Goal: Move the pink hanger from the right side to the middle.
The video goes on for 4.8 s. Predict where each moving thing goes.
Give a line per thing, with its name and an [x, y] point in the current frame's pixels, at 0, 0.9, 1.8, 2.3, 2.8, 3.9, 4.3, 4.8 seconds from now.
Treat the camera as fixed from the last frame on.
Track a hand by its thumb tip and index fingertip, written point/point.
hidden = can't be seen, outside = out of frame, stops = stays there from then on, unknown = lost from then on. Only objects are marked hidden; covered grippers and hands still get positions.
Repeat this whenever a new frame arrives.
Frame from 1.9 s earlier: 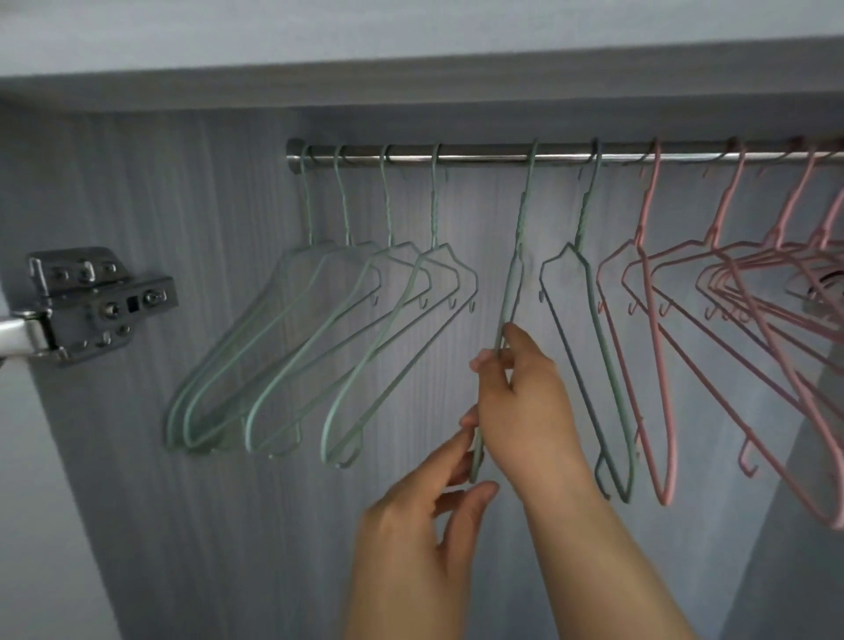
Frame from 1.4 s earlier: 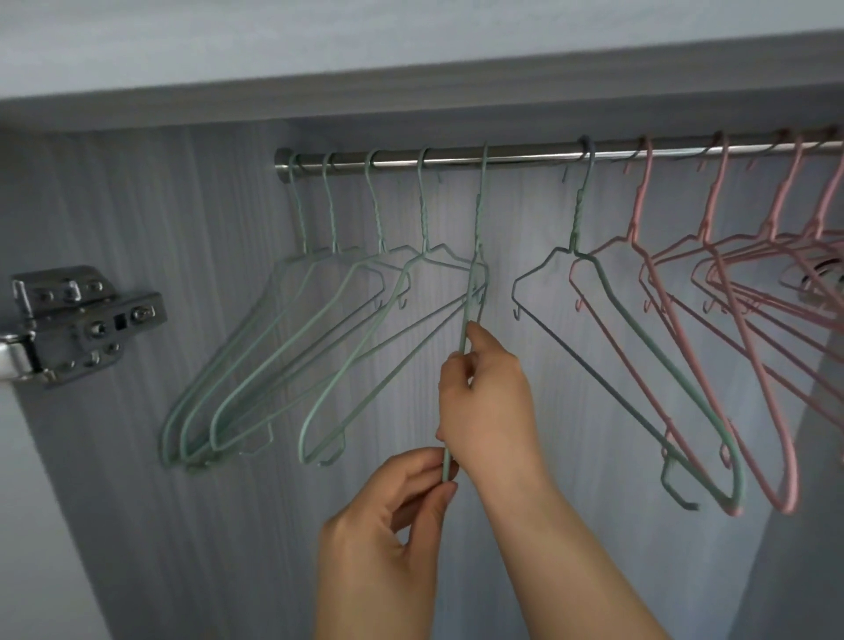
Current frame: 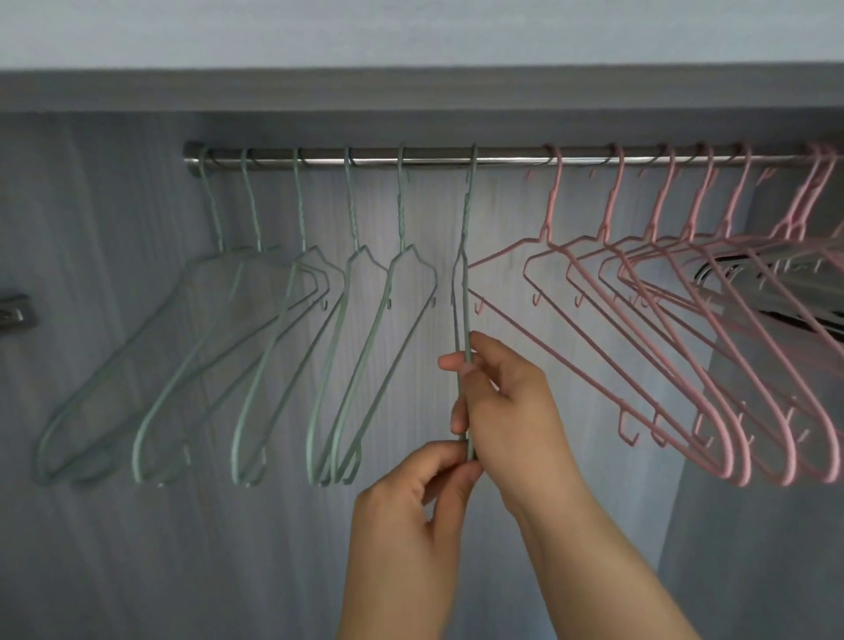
green wire hanger: [463, 317] [474, 340] stops
pink wire hanger: [600, 337] [565, 331] [532, 339] stops
pink wire hanger: [640, 337] [640, 337] [640, 337] [621, 325] [596, 331] [539, 339] stops
pink wire hanger: [686, 337] [686, 337] [686, 337] [686, 337] [686, 337] [636, 319] [618, 314] [596, 340]
pink wire hanger: [725, 337] [725, 337] [725, 337] [725, 337] [725, 337] [725, 337] [725, 337] [701, 334]
left hand: [477, 465]/[497, 462] [676, 518]/[641, 416] outside/[621, 551] [736, 467]/[703, 402] [654, 474]/[730, 422] [764, 472]/[818, 413] [730, 483]/[768, 425] outside/[830, 373]
right hand: [472, 363]/[461, 321] [609, 351]/[596, 342] [698, 328]/[697, 295] [649, 381]/[626, 345] [605, 376]/[583, 346] [703, 353]/[669, 325] [683, 355]/[676, 352] [760, 348]/[759, 308]

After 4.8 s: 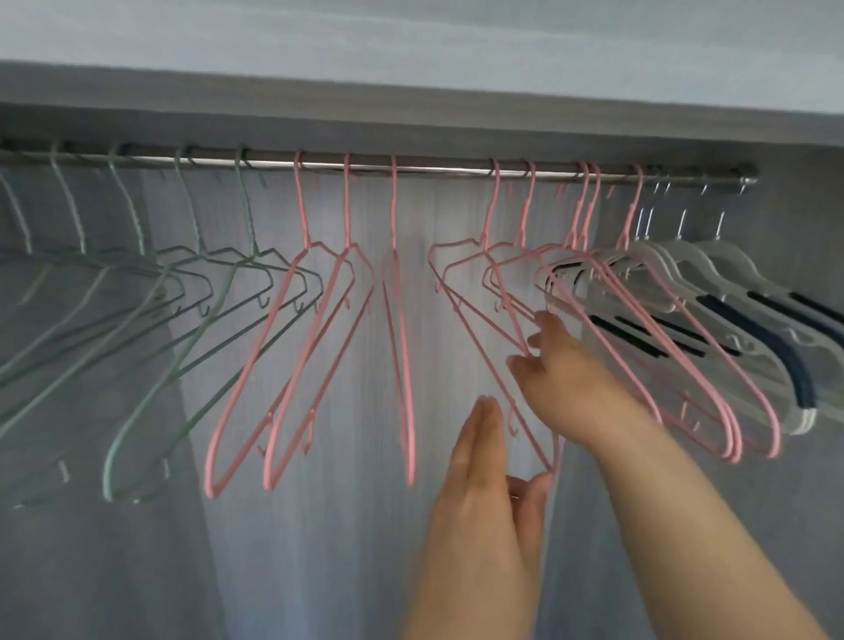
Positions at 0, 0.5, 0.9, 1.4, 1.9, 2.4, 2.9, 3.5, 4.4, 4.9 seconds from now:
pink wire hanger: [498, 337] [462, 321] [451, 348] stops
pink wire hanger: [561, 323] [561, 323] [561, 323] [524, 333] [491, 333] [496, 338] [504, 341] [525, 347] stops
pink wire hanger: [620, 337] [620, 337] [620, 337] [620, 337] [620, 337] [604, 329] [547, 339] [555, 343] stops
pink wire hanger: [633, 337] [633, 337] [633, 337] [633, 337] [633, 337] [633, 337] [633, 337] [597, 340] [624, 347] [652, 341]
left hand: [561, 459]/[513, 373] [511, 479]/[521, 425] [532, 535]/[530, 518] [592, 464]/[612, 445] [546, 466]/[567, 451] [557, 465]/[563, 437] [565, 464]/[559, 412] [627, 546]/[581, 454] [690, 454]/[670, 430] [731, 458]/[701, 439]
right hand: [512, 350]/[527, 312] [465, 341]/[448, 330] [591, 315]/[597, 266] [550, 367]/[532, 340] [526, 361]/[514, 335] [680, 359]/[657, 336] [612, 349]/[588, 327] [620, 349]/[605, 321] [689, 338]/[674, 291] [736, 398]/[720, 345]

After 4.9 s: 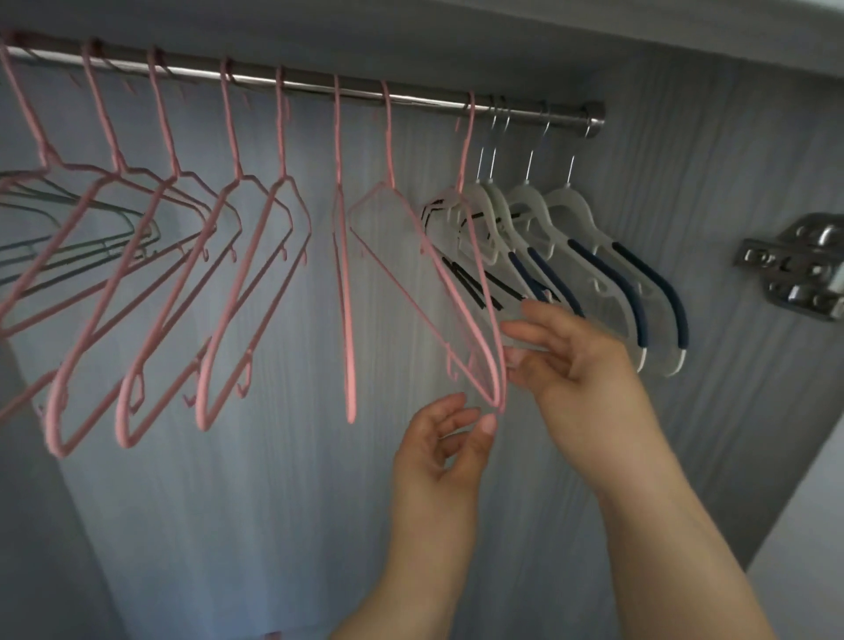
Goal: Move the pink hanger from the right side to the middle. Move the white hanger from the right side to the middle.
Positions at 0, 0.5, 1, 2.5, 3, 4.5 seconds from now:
pink wire hanger: [468, 290] [455, 283] [433, 286] [437, 292] stops
white hanger with navy pads: [494, 264] [494, 264] [494, 264] [458, 273] [478, 269] [474, 278]
left hand: [499, 412]/[481, 394] [498, 413]/[518, 386] [487, 427]/[489, 380] [542, 393]/[562, 332] [548, 374]/[573, 345] [543, 385]/[542, 367]
right hand: [516, 349]/[511, 293] [486, 322]/[457, 297] [466, 325]/[446, 293] [512, 310]/[518, 279] [521, 291]/[525, 283] [593, 259]/[570, 224]

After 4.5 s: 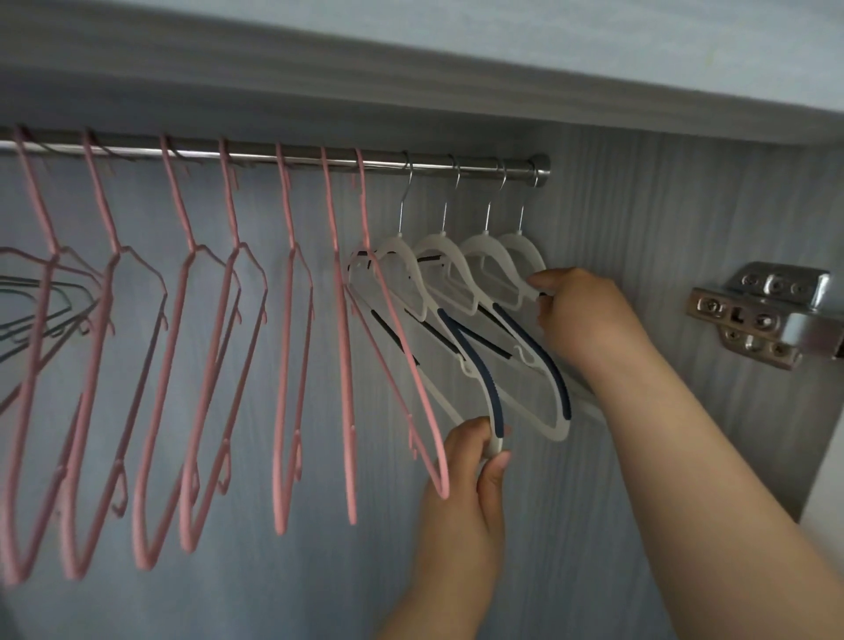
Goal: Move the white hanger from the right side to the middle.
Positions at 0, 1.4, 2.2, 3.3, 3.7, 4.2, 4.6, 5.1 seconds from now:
pink wire hanger: [398, 359] [398, 359] [398, 359] [369, 347] [380, 345] [378, 343] [359, 360] [359, 360]
white hanger with navy pads: [435, 337] [433, 330] [438, 330] [411, 335] stops
white hanger with navy pads: [491, 327] [484, 317] [412, 330] [412, 330] [412, 330] [412, 330] [412, 330] [480, 348]
white hanger with navy pads: [527, 310] [498, 335] [498, 335] [498, 335] [498, 335] [498, 335] [553, 316] [539, 325]
left hand: [514, 451]/[512, 427] [507, 452]/[511, 432] [525, 500]/[459, 412] [443, 515]/[441, 473] [434, 513]/[429, 460] [443, 515]/[431, 447] [527, 545]/[488, 499] [574, 448]/[562, 403]
right hand: [553, 307]/[528, 271] [518, 295]/[494, 286] [441, 327]/[437, 289] [389, 376]/[378, 356] [393, 375]/[390, 372] [375, 375]/[382, 362] [584, 323]/[576, 283] [587, 346]/[571, 336]

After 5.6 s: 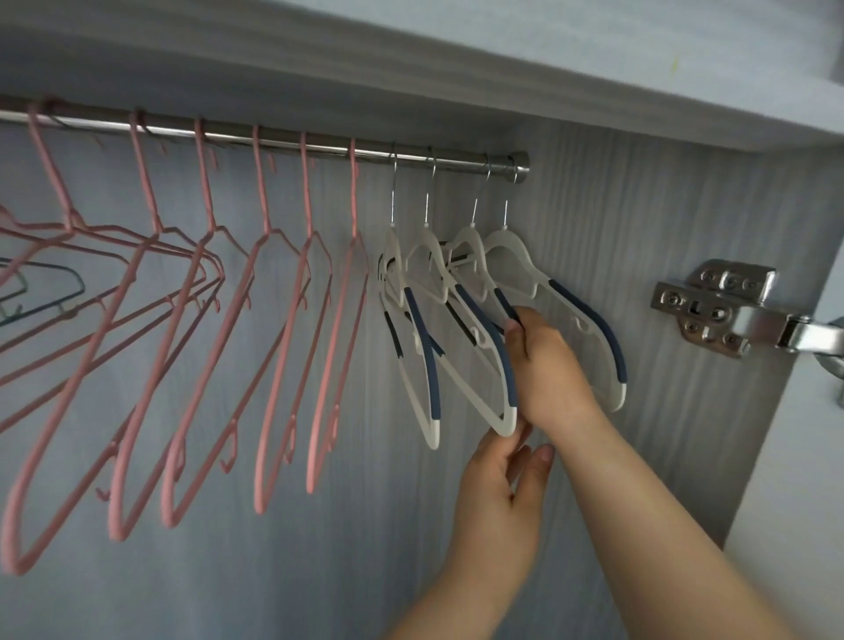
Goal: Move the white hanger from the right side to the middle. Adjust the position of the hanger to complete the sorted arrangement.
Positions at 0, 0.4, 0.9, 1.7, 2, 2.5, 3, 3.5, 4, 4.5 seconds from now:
pink wire hanger: [66, 343] [66, 343] [66, 343] [66, 343] [66, 343] [66, 343] [66, 343] [41, 346] outside outside
pink wire hanger: [178, 363] [178, 363] [178, 363] [178, 363] [178, 363] [178, 363] [178, 363] [131, 327] [96, 333] [110, 343]
white hanger with navy pads: [464, 327] [464, 327] [464, 327] [428, 315] [434, 318] stops
left hand: [552, 449]/[545, 396] [547, 454]/[545, 401] [527, 458]/[520, 408] [453, 493]/[441, 482] [450, 552]/[437, 531] [144, 523]/[133, 499] outside outside outside outside
right hand: [509, 316]/[495, 325] [506, 322]/[494, 314] [495, 313]/[488, 330] [442, 322]/[444, 313] [436, 311]/[465, 264] [152, 473]/[155, 329] outside [49, 357]/[98, 307] [19, 335]/outside outside/[34, 309]

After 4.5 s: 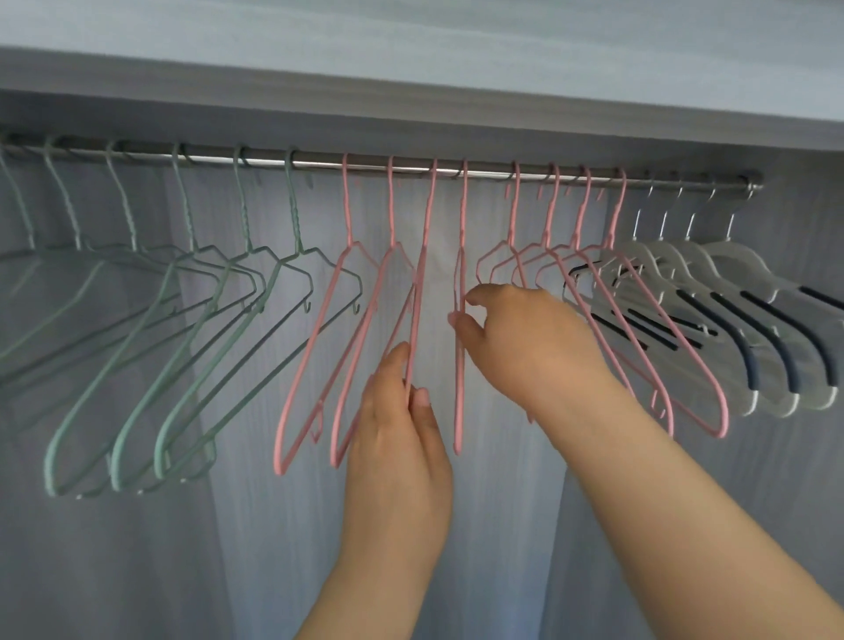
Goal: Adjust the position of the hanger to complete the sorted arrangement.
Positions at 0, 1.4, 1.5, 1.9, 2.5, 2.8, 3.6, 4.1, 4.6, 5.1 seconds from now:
green wire hanger: [251, 343] [251, 343] [251, 343] [251, 343] [251, 343] [251, 343] [251, 343] [251, 343] [251, 343] [270, 329]
pink wire hanger: [323, 337] [323, 337] [323, 337] [323, 337] [323, 337] [323, 337] [323, 337] [323, 337] [323, 337] [332, 317]
pink wire hanger: [512, 323] [509, 322] [505, 322] [488, 324] stops
pink wire hanger: [567, 330] [567, 330] [567, 330] [567, 330] [558, 326] [554, 324] [540, 325] stops
left hand: [425, 387]/[414, 332] [487, 428]/[504, 362] [482, 431]/[491, 367] [478, 440]/[486, 373] [571, 441]/[582, 383] [589, 429]/[609, 416] [571, 427]/[582, 407] [539, 464]/[540, 434] [260, 472]/[247, 404] [198, 447]/[207, 386]
right hand: [457, 305]/[470, 299] [473, 373]/[466, 339] [473, 374]/[471, 334] [466, 375]/[458, 335] [573, 351]/[572, 286] [592, 356]/[565, 323] [572, 352]/[548, 317] [521, 354]/[515, 281] [260, 363]/[301, 284] [276, 352]/[324, 300]

